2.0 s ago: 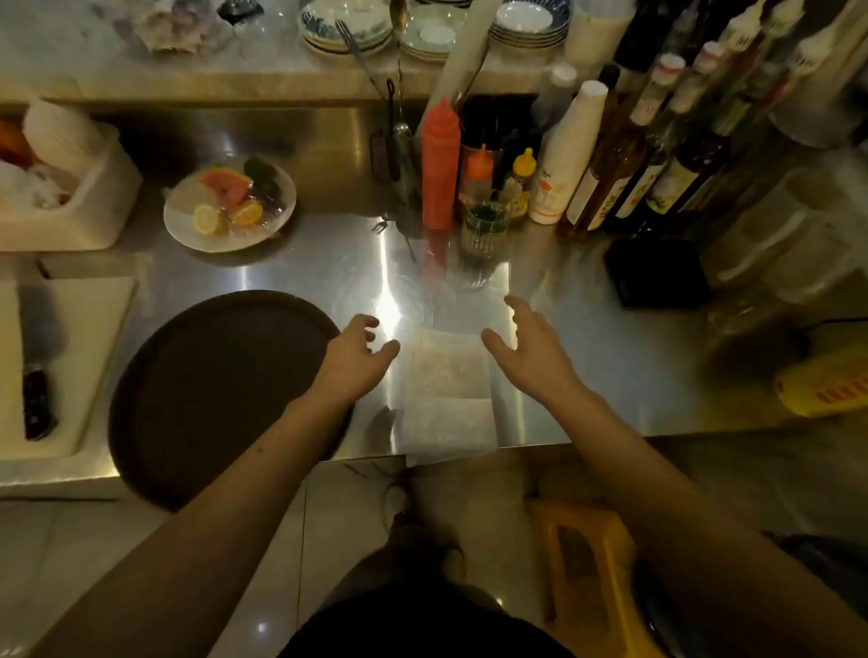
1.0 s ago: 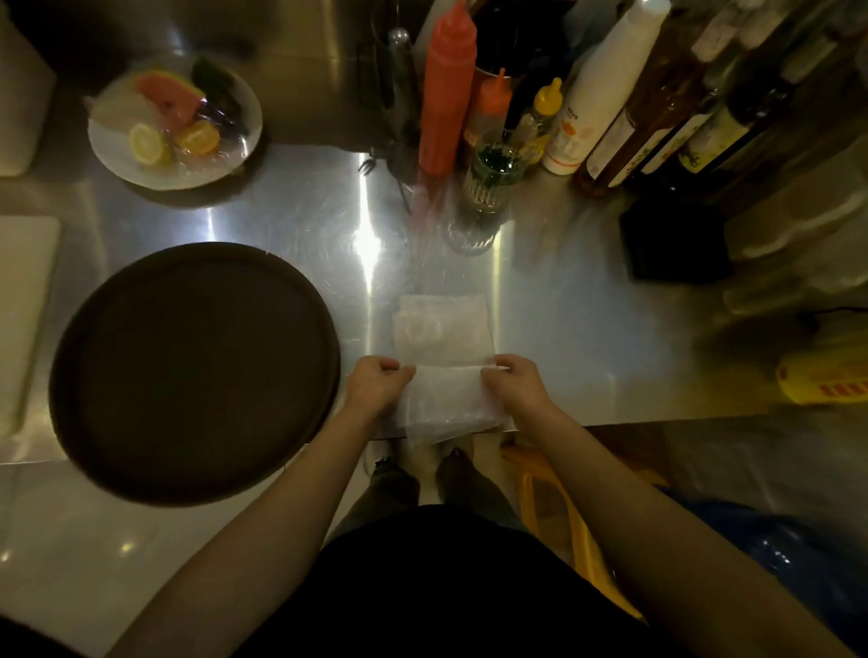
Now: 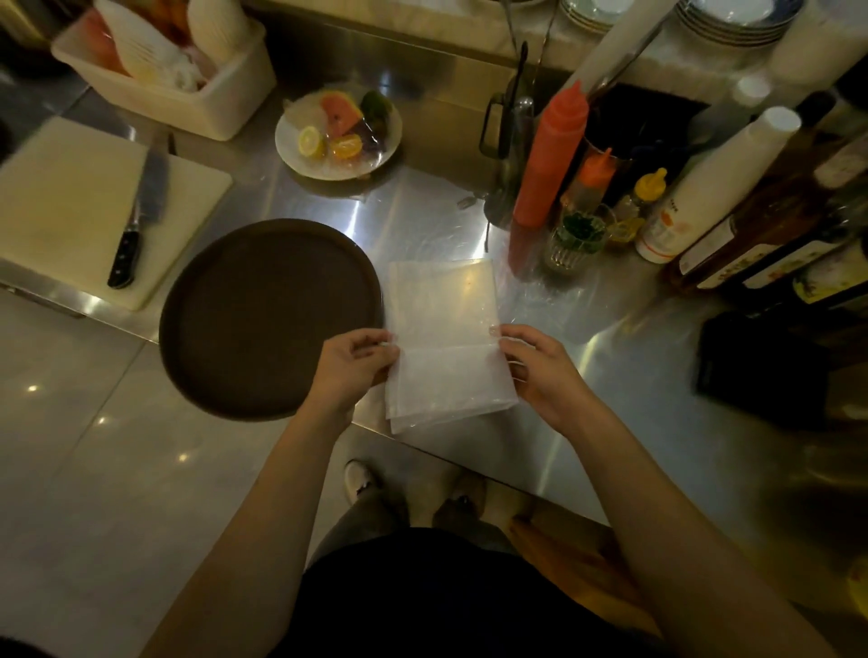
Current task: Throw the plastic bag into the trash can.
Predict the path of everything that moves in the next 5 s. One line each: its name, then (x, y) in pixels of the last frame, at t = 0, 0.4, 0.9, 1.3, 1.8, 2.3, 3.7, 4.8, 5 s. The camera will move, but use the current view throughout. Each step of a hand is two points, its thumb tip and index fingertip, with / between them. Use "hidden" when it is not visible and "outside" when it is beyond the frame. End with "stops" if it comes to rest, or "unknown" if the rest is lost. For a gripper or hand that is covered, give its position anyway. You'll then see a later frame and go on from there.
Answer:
translucent plastic bag: (446, 345) (400, 318) (348, 332) (348, 327) (309, 301) (140, 330) outside outside outside
left hand: (394, 348)/(393, 335) (348, 326)/(355, 309) (269, 270)/(304, 274) (311, 308)/(327, 289) (279, 297)/(288, 280) (116, 367)/(120, 341) outside outside outside
right hand: (500, 340)/(487, 332) (459, 325)/(449, 311) (419, 300)/(393, 296) (418, 271)/(391, 264) (363, 294)/(365, 281) (185, 320)/(184, 299) outside outside outside

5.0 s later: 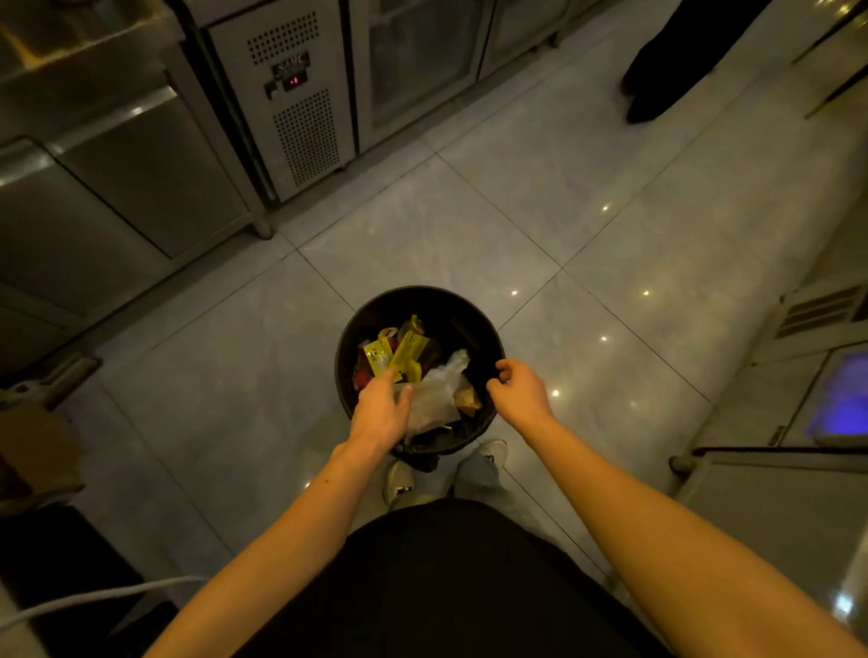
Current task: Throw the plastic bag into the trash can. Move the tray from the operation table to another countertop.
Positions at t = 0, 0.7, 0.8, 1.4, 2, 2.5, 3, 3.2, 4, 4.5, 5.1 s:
left hand: (412, 385)/(404, 367) (532, 367)/(523, 348) (584, 381)/(574, 361) outside outside outside outside outside outside outside outside
right hand: (491, 382)/(498, 363) (587, 393)/(596, 370) (638, 414)/(650, 389) outside outside outside outside outside outside outside outside

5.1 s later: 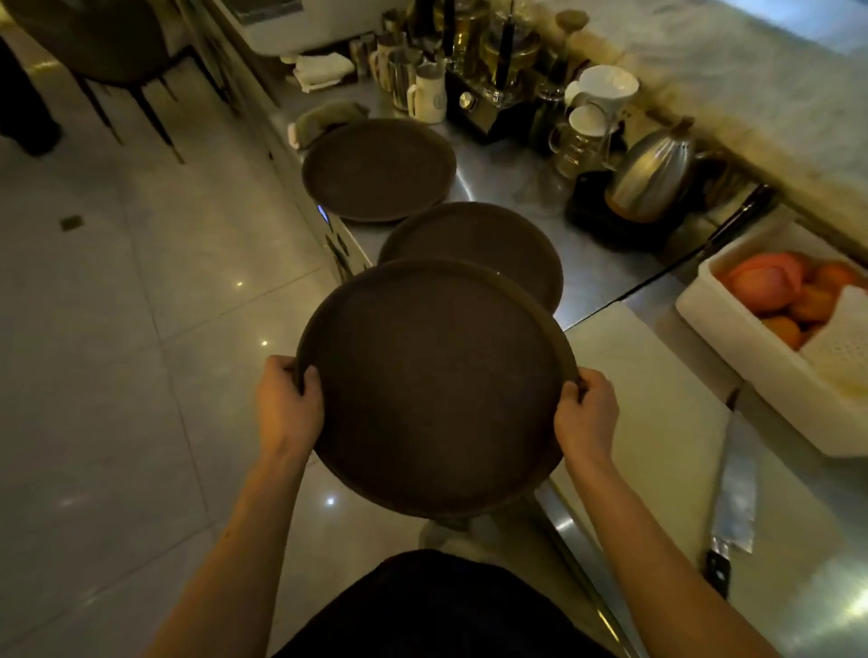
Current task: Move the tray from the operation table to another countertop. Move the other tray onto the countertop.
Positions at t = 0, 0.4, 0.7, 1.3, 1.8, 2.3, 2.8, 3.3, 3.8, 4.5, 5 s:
round dark brown tray: (438, 387) (459, 319) (461, 288) (458, 277) (464, 276) (465, 277) (475, 275) stops
left hand: (313, 357)/(303, 353) (355, 272)/(346, 269) (374, 241)/(369, 238) (385, 237)/(389, 236) (390, 235)/(394, 231) (392, 242)/(395, 236) (387, 236)/(384, 226) (281, 191)/(285, 194) (245, 157)/(252, 161) (314, 148)/(309, 153) (309, 145)/(310, 152)
right hand: (573, 379)/(571, 370) (578, 331)/(575, 328) (564, 317)/(559, 316) (540, 310)/(549, 310) (545, 314)/(548, 315) (537, 315)/(542, 317) (487, 272)/(506, 265) (358, 196)/(378, 186) (332, 157)/(355, 147) (430, 160)/(451, 157) (452, 170)/(456, 170)

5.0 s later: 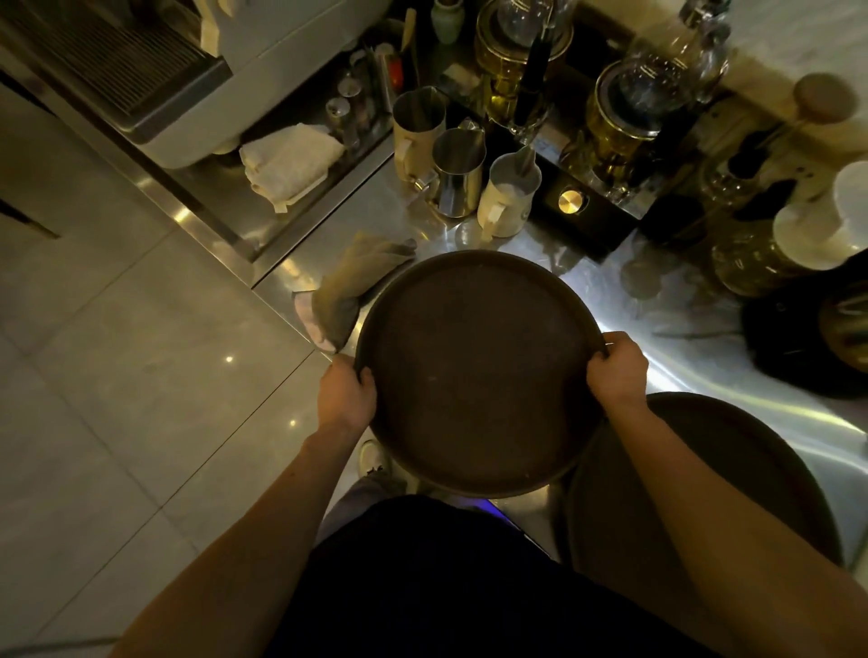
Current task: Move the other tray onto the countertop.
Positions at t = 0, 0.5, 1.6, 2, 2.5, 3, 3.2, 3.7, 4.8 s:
round dark brown tray: (480, 372) (489, 377) (615, 602) (696, 590) (708, 558) (700, 547) (692, 544) (686, 543) (678, 541)
left hand: (363, 368)/(361, 369) (358, 367)/(352, 362) (509, 486)/(512, 470) (587, 492)/(587, 473) (599, 480)/(596, 456) (596, 469)/(594, 446) (593, 466)/(591, 444) (587, 464)/(586, 444) (581, 483)/(564, 466)
right hand: (604, 357)/(600, 345) (635, 372)/(628, 354) outside outside outside/(859, 643) (845, 657)/(844, 631) (834, 654)/(832, 626) (828, 649)/(835, 625) (823, 647)/(821, 639)

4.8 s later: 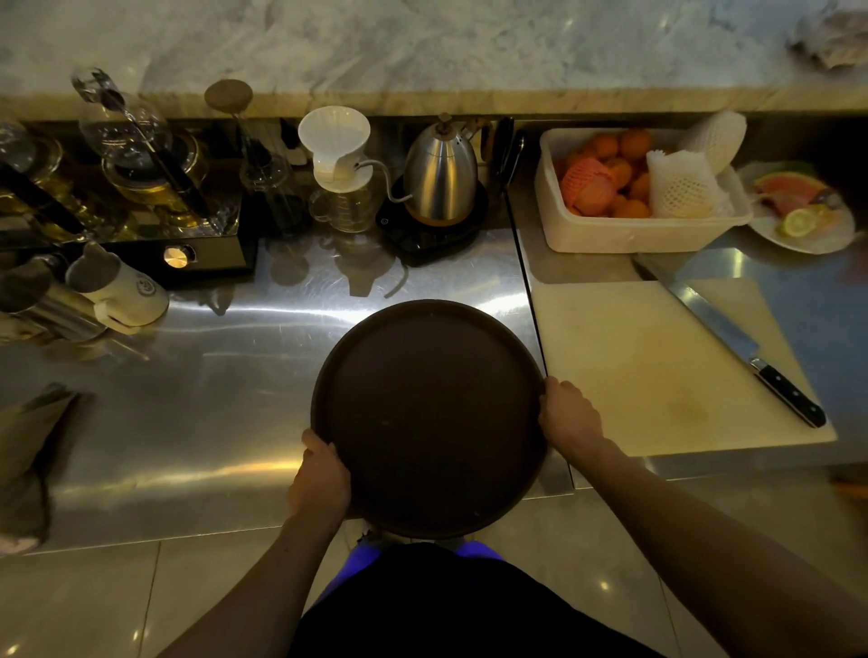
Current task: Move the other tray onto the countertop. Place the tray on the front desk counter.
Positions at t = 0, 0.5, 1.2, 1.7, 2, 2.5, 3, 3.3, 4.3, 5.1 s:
round dark brown tray: (430, 418) (431, 415) (433, 418) (434, 419) (430, 411) (428, 403) (414, 396) (381, 387) outside outside
left hand: (333, 443)/(321, 442) (335, 441)/(321, 440) (332, 439)/(320, 449) (330, 439)/(324, 449) (320, 420)/(322, 432) (310, 408)/(323, 422) (272, 401)/(276, 405) (200, 397)/(207, 393) outside outside
right hand: (545, 399)/(546, 395) (547, 398)/(545, 394) (534, 397)/(543, 398) (540, 395)/(544, 402) (539, 384)/(542, 395) (544, 371)/(548, 385) (549, 356)/(551, 369) (546, 333)/(543, 345) outside outside

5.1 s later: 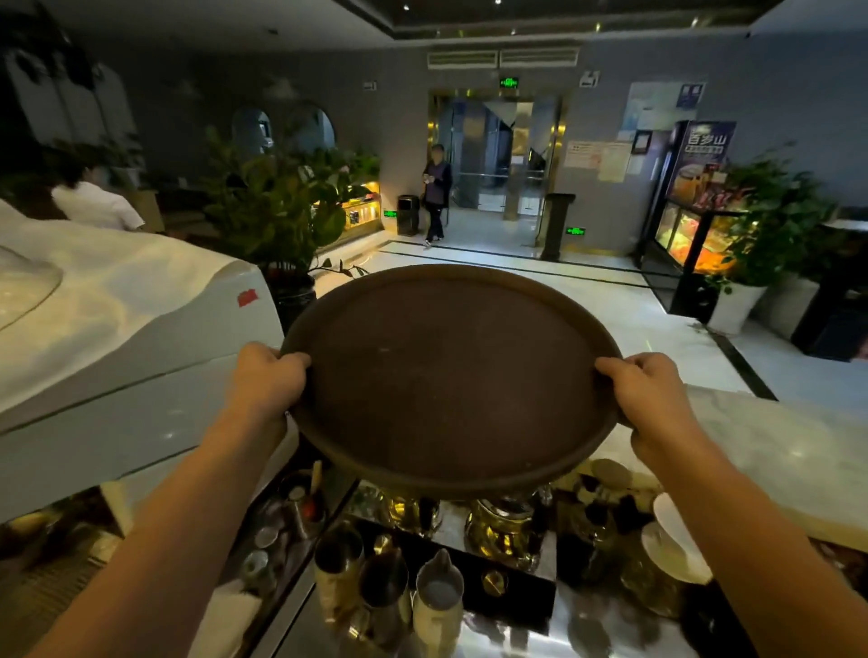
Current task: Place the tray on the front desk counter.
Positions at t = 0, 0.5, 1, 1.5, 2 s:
round dark brown tray: (452, 377) (446, 330) (439, 335) (435, 364) (430, 374)
left hand: (305, 354)/(303, 366) (350, 313)/(339, 314) (364, 326)/(358, 330) (366, 353)/(358, 360) (364, 364)/(355, 371)
right hand: (602, 359)/(605, 379) (550, 317)/(550, 332) (518, 329)/(518, 339) (504, 357)/(507, 369) (500, 367)/(504, 377)

